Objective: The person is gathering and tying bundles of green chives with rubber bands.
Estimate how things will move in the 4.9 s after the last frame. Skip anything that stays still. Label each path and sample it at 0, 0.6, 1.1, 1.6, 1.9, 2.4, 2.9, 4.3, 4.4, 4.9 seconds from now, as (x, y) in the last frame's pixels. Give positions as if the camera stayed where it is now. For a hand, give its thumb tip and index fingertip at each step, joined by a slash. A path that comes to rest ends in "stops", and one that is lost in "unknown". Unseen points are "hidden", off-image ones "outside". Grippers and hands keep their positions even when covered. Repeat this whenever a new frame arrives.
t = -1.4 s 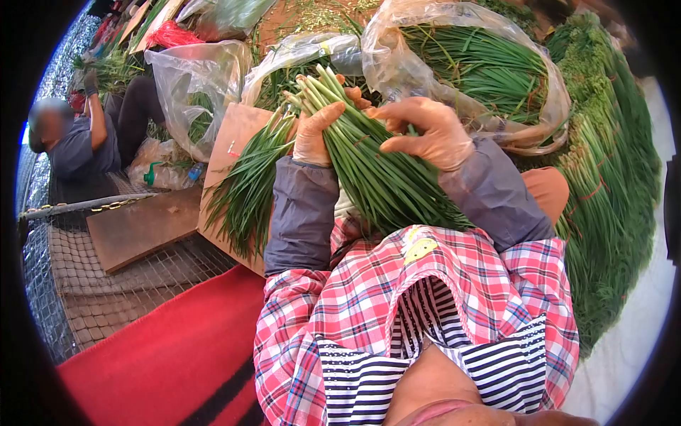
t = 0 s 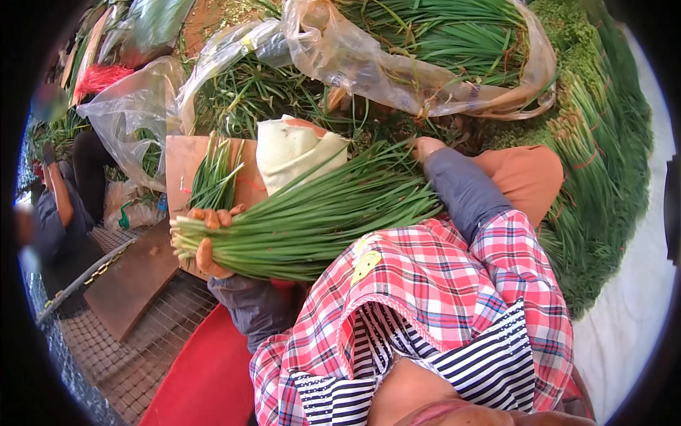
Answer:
large bunch of green chives: (298, 222) (304, 220) (265, 231) (250, 234) (254, 239) (237, 219) (232, 180) (238, 198) (238, 198) (222, 189)
left hand: (206, 246)/(197, 214) (202, 238)/(197, 204) (205, 235)/(194, 193) (210, 237)/(199, 189) (209, 242)/(191, 202) (184, 241)/(156, 209) (139, 272)/(107, 257) (153, 267)/(118, 245) (155, 263)/(121, 240) (144, 269)/(117, 250)
right hand: (414, 155)/(408, 144) (401, 144)/(403, 138) (216, 176)/(214, 173) (225, 197)/(214, 161) (266, 195)/(231, 185) (303, 172)/(299, 166) (423, 93)/(406, 87) (339, 129)/(329, 118) (351, 119)/(342, 111) (399, 121)/(387, 94)

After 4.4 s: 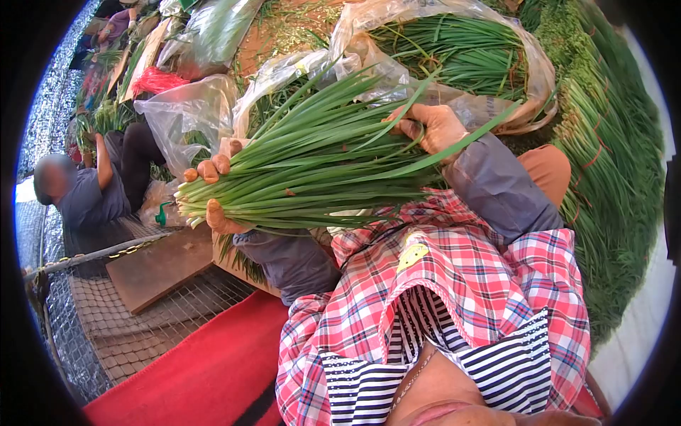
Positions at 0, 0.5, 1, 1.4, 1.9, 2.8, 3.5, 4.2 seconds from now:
large bunch of green chives: (303, 165) (285, 165) (278, 152) (281, 151) (177, 184) (343, 132) (247, 110) (243, 224)
left hand: (211, 207)/(187, 177) (193, 221)/(172, 196) (188, 196)/(171, 173) (203, 194)/(180, 165) (158, 188)/(130, 172) (393, 216)/(402, 208) (293, 222)/(248, 178) (268, 210)/(225, 202)
right hand: (397, 124)/(389, 119) (434, 119)/(424, 100) (343, 154)/(331, 157) (336, 146)/(341, 151) (468, 142)/(439, 123) (386, 117)/(322, 137) (277, 135)/(261, 130) (275, 198)/(250, 202)

